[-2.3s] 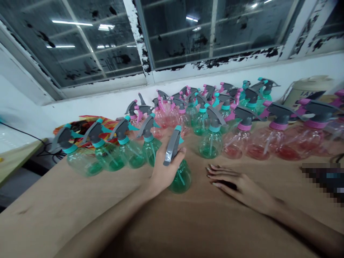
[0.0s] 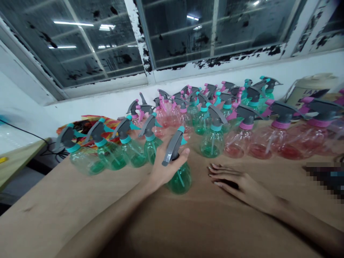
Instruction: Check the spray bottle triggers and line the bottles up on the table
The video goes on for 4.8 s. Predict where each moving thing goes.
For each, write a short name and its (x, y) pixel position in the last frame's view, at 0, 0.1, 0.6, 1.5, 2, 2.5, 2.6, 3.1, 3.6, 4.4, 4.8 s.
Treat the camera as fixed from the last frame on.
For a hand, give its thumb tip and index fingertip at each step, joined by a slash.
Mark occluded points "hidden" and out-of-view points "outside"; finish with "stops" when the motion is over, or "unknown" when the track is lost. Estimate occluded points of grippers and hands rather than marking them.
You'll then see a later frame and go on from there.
green spray bottle: (178, 166) (178, 165) (184, 149) (178, 140) (178, 142) (176, 139) stops
green spray bottle: (213, 137) (213, 137) (213, 137) (213, 137) (215, 137) (213, 146) (212, 153) (202, 177) (181, 188) (189, 183) (190, 180)
left hand: (187, 149)/(186, 141) (187, 150)/(183, 139) (190, 135)/(189, 134) (187, 127)/(182, 124) (182, 139)/(163, 119) (174, 169)/(162, 143) (181, 172)/(172, 146) (205, 174)/(200, 160) (197, 171)/(197, 152) (198, 166)/(200, 162) (198, 164)/(205, 152)
right hand: (218, 185)/(209, 179) (218, 185)/(209, 180) (218, 185)/(210, 179) (227, 157)/(227, 150) (212, 139)/(223, 128) (205, 149)/(220, 138) (205, 160)/(220, 145) (203, 188)/(206, 172) (180, 209)/(190, 176) (211, 181)/(207, 163) (212, 180)/(208, 163)

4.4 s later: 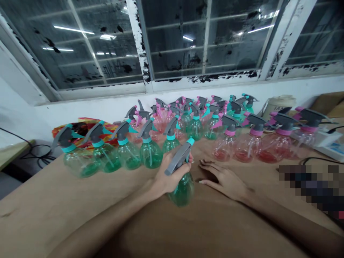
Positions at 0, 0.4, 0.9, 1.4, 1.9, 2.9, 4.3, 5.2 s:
left hand: (189, 165)/(192, 161) (190, 163)/(196, 153) (190, 162)/(194, 150) (190, 161)/(192, 160) (190, 162)/(193, 151) (191, 161)/(191, 160) (191, 163)/(194, 151) (190, 161)/(193, 150)

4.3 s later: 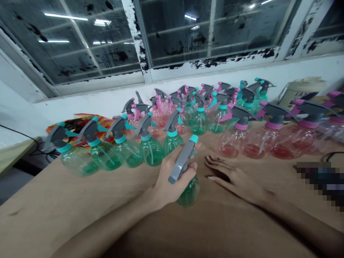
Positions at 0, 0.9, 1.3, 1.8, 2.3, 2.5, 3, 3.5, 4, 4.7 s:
green spray bottle: (186, 178) (185, 178) (185, 177) (185, 177) (186, 179) (187, 181) (205, 176) (208, 167) (201, 144) (197, 141)
left hand: (195, 164)/(198, 150) (194, 162)/(197, 148) (194, 163)/(197, 149) (195, 160)/(196, 155) (196, 160)/(197, 152) (198, 161)/(198, 148) (217, 154)/(210, 138) (217, 161)/(203, 131) (179, 193)/(179, 173) (178, 188)/(178, 172)
right hand: (211, 179)/(205, 163) (211, 180)/(206, 163) (212, 180)/(206, 163) (212, 181)/(205, 163) (211, 181)/(205, 163) (210, 187)/(204, 164) (201, 196)/(204, 168) (203, 175)/(210, 153) (196, 155)/(206, 135) (202, 152)/(210, 135)

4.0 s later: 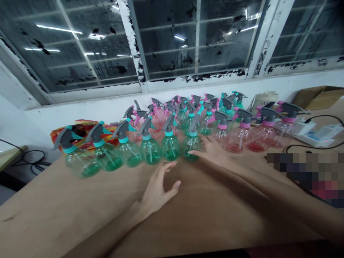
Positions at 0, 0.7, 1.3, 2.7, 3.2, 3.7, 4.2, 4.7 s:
pink spray bottle: (220, 134) (220, 134) (219, 134) (191, 184) (182, 172) (183, 167) (185, 164) (185, 162)
left hand: (177, 182)/(176, 165) (176, 179)/(175, 165) (175, 179)/(175, 169) (200, 161)/(197, 149) (185, 154)/(191, 147) (189, 150)/(190, 153) (190, 150)/(194, 142) (190, 150)/(194, 144)
right hand: (190, 151)/(197, 136) (194, 148)/(200, 135) (216, 136)/(224, 127) (200, 238)/(198, 176) (205, 176)/(201, 161) (199, 167)/(200, 150) (202, 166)/(201, 150) (203, 166)/(200, 151)

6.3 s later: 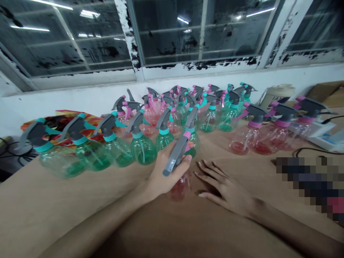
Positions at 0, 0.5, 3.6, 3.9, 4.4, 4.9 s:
pink spray bottle: (179, 173) (179, 174) (179, 174) (178, 176) (181, 177) (200, 175)
left hand: (189, 157)/(192, 148) (190, 155)/(192, 150) (189, 155)/(190, 155) (190, 157)/(188, 162) (195, 159)/(196, 150) (219, 161)/(214, 146)
right hand: (202, 195)/(195, 173) (201, 196)/(193, 175) (201, 194)/(194, 175) (201, 196)/(195, 175) (189, 204)/(193, 165) (189, 199)/(198, 167)

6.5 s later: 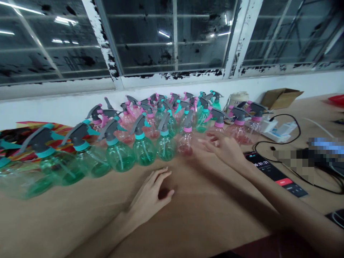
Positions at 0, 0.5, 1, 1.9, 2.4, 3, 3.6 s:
pink spray bottle: (217, 131) (215, 132) (213, 155) (153, 190) (150, 181) (155, 177) (153, 178)
left hand: (169, 190)/(171, 173) (165, 180)/(167, 169) (182, 179)/(181, 164) (156, 176)/(157, 157) (154, 170)/(160, 158) (160, 165)/(169, 154) (163, 161)/(162, 162)
right hand: (202, 140)/(206, 134) (214, 133)/(220, 124) (208, 165)/(215, 143) outside/(160, 195) (179, 188)/(175, 178) (174, 190)/(169, 176) (174, 190)/(170, 177)

